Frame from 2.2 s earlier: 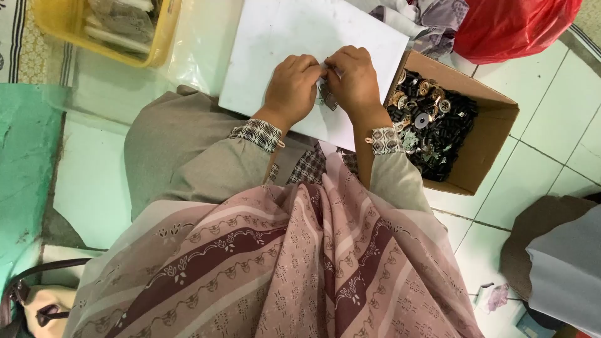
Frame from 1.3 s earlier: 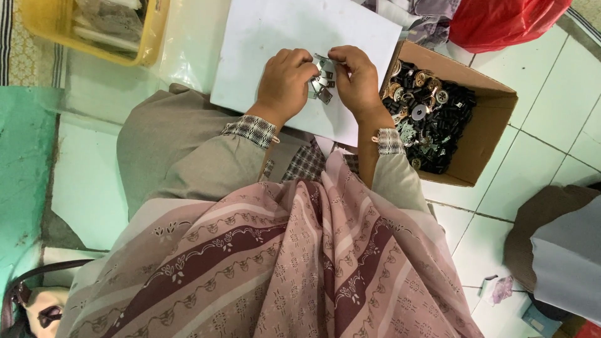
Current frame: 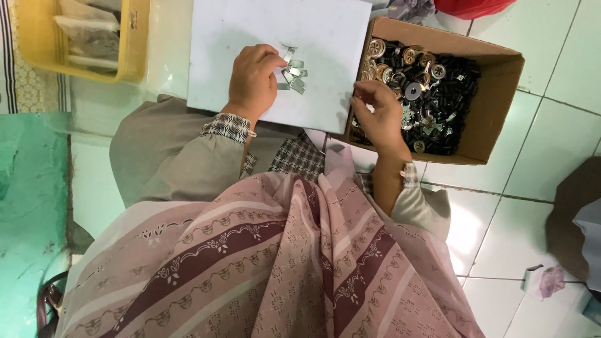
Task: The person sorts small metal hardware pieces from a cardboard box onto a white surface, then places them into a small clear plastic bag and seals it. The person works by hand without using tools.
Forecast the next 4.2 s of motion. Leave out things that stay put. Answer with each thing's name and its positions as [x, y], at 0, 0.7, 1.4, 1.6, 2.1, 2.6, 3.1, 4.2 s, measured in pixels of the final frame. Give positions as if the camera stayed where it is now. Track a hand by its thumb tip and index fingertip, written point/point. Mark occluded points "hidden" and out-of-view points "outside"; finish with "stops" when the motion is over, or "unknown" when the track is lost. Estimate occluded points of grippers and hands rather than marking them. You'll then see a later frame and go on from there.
left hand: [264, 70]/[282, 65] [410, 112]/[416, 114] [408, 110]/[395, 116] [399, 111]/[390, 115] [401, 108]/[393, 112] [409, 112]/[401, 118] [399, 105]/[393, 110] [392, 101]/[396, 100]
right hand: [353, 99]/[356, 85] [433, 120]/[432, 113] [418, 126]/[421, 124] [412, 129]/[421, 128] [408, 133]/[411, 129] [408, 124]/[409, 124] [418, 120]/[414, 120] [396, 126]/[408, 123]

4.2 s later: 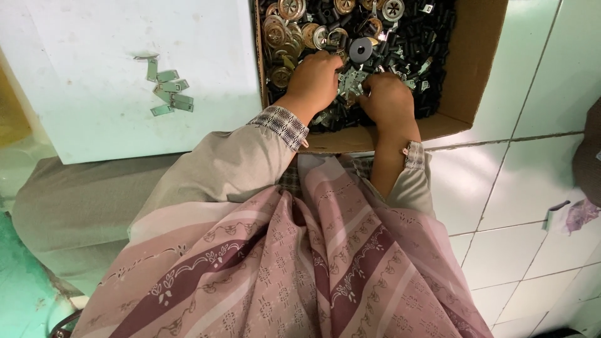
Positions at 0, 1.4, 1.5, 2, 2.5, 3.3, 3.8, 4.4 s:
small silver metal plate: hidden [293, 171] [291, 167] [256, 143] [156, 107] hidden hidden hidden
small silver metal plate: hidden hidden [340, 82] [292, 92] [164, 106] hidden hidden hidden
left hand: [332, 73]/[339, 70] [291, 176]/[288, 172] [287, 171]/[286, 168] [253, 151]/[258, 143] [161, 116]/[154, 100] [144, 94]/[144, 66] [250, 125]/[257, 110] [337, 149]/[329, 154]
right hand: [351, 99]/[366, 90] [347, 86]/[346, 76] [337, 91]/[342, 83] [301, 94]/[301, 87] [175, 106]/[167, 101] [180, 70]/[173, 56] [301, 90]/[296, 80] [397, 100]/[406, 81]

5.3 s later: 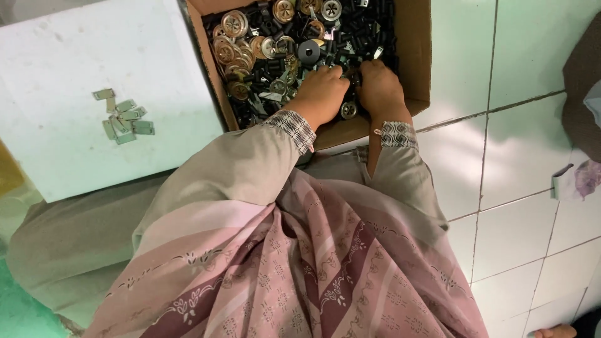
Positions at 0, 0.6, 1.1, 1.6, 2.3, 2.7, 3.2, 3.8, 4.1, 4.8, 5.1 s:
small silver metal plate: hidden hidden hidden [284, 102] [154, 115] hidden hidden hidden hidden hidden hidden
small silver metal plate: hidden hidden hidden hidden hidden hidden hidden hidden hidden [167, 88] [143, 88]
left hand: [327, 94]/[337, 95] [322, 95]/[337, 87] [328, 98]/[329, 98] [281, 102]/[286, 94] [152, 120]/[147, 117] [167, 122]/[169, 119] [308, 67]/[310, 76] [293, 78]/[303, 75] [299, 76]/[306, 73] [135, 101]/[138, 91] [124, 91]/[131, 90]
right hand: [358, 90]/[365, 78] [369, 84]/[365, 83] [365, 81]/[366, 80] [289, 109]/[290, 102] [165, 117]/[153, 108] [219, 104]/[207, 98] [361, 54]/[352, 50] [366, 68]/[359, 65] [367, 70]/[359, 69] [178, 92]/[173, 87] [150, 85]/[144, 88]

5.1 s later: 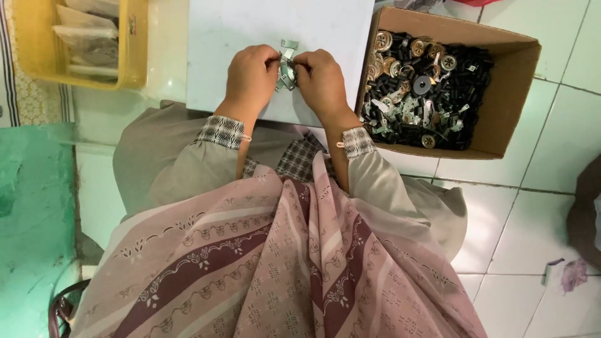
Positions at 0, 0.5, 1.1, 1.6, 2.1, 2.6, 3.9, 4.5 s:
left hand: [273, 60]/[278, 62] [329, 71]/[334, 66] [371, 113]/[380, 114] [373, 108]/[385, 109] [373, 102]/[385, 90] [379, 113]/[386, 113] [389, 99]/[403, 99] [392, 108]/[408, 106]
right hand: [300, 65]/[291, 65] [387, 94]/[384, 89] [407, 120]/[404, 119] [415, 121]/[415, 111] [408, 121]/[402, 112] [403, 125]/[405, 114] [405, 123]/[410, 118] [410, 120]/[413, 120]

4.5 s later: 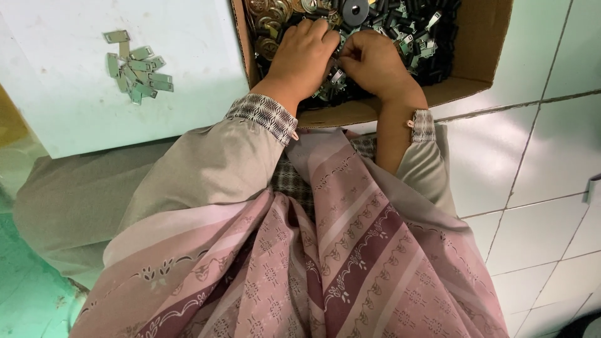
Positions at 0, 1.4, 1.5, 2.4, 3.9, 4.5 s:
small silver metal plate: hidden [324, 71] [304, 81] [217, 150] [214, 110] [104, 67]
left hand: [312, 55]/[330, 45] [322, 74]/[328, 62] [304, 87]/[307, 68] [206, 145]/[212, 143] [210, 113]/[213, 107] [116, 83]/[105, 75]
right hand: [344, 61]/[347, 61] [332, 70]/[338, 62] [314, 81]/[322, 65] [220, 148]/[220, 146] [269, 71]/[257, 64] [147, 69]/[131, 69]

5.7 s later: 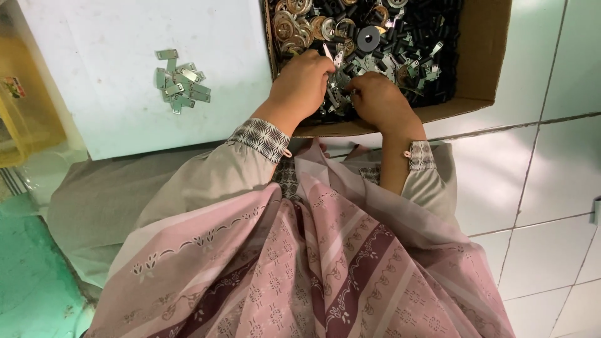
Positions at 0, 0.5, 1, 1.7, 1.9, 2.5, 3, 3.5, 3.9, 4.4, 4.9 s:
small silver metal plate: hidden hidden hidden hidden hidden hidden hidden [204, 126] [176, 98] [173, 106] [158, 112]
left hand: [324, 73]/[332, 72] [333, 82]/[352, 74] [329, 96]/[335, 96] [332, 92]/[338, 92] [329, 87]/[342, 88] [350, 73]/[350, 72] [313, 115]/[315, 117] [192, 134]/[196, 129] [152, 113]/[153, 113] [169, 115]/[157, 109] [94, 166]/[88, 185]
right hand: [359, 96]/[347, 88] [397, 69]/[387, 57] [396, 99]/[375, 102] [374, 65]/[387, 61] [381, 71]/[382, 68] [358, 83]/[356, 82] [356, 98]/[356, 73] [214, 134]/[208, 121] [190, 104]/[182, 99] [186, 112]/[178, 110] [178, 152]/[189, 161]

